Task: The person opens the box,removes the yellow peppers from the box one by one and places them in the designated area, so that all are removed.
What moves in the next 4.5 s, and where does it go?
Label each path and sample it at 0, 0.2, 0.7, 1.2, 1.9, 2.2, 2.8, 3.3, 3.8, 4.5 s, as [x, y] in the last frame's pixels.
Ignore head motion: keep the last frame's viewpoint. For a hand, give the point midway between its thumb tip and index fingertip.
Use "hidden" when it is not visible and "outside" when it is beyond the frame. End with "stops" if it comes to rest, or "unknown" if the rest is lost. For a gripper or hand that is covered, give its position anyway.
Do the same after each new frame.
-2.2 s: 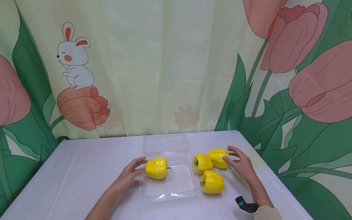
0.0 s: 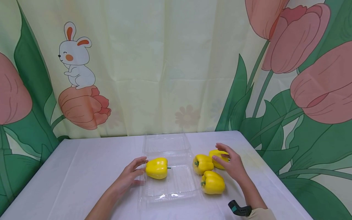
right hand: [217, 150] [216, 151] [213, 151] [211, 151] [208, 153] [206, 153] [204, 153] [202, 154] [200, 154] [197, 155]

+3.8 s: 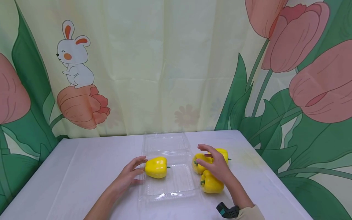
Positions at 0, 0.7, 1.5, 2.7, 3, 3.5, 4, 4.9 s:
right hand: [199, 153] [197, 154] [192, 155] [183, 157] [182, 158] [180, 159] [177, 160] [171, 163]

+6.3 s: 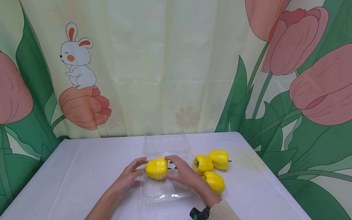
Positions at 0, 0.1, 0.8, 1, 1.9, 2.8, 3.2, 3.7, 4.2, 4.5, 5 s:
yellow bell pepper: [157, 169] [157, 169] [157, 171] [157, 171] [162, 169] [167, 166] [170, 165] [173, 165] [174, 165] [176, 166] [179, 164]
right hand: [165, 167] [165, 167] [162, 170] [162, 170] [167, 167] [174, 163] [176, 163] [179, 162] [181, 162] [183, 161] [187, 160]

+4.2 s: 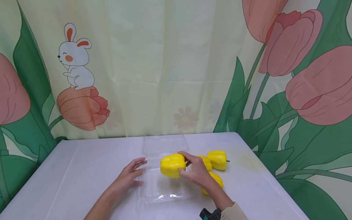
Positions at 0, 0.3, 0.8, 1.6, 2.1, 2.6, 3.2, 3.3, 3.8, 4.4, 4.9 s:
yellow bell pepper: [173, 166] [174, 166] [178, 164] [182, 163] [185, 162] [188, 162] [192, 162] [193, 162] [197, 162] [201, 162] [204, 162]
right hand: [180, 162] [182, 161] [185, 160] [189, 160] [193, 160] [196, 159] [201, 159] [201, 159] [205, 159] [209, 160] [212, 160]

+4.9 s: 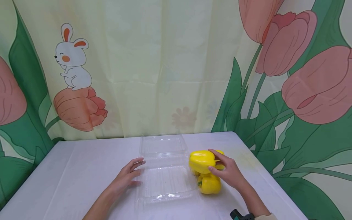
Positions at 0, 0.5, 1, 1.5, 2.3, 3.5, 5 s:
yellow bell pepper: [202, 162] [206, 163] [209, 162] [214, 162] [221, 165] [228, 168] [227, 174]
right hand: [210, 159] [214, 159] [217, 159] [222, 160] [230, 163] [236, 166] [234, 172]

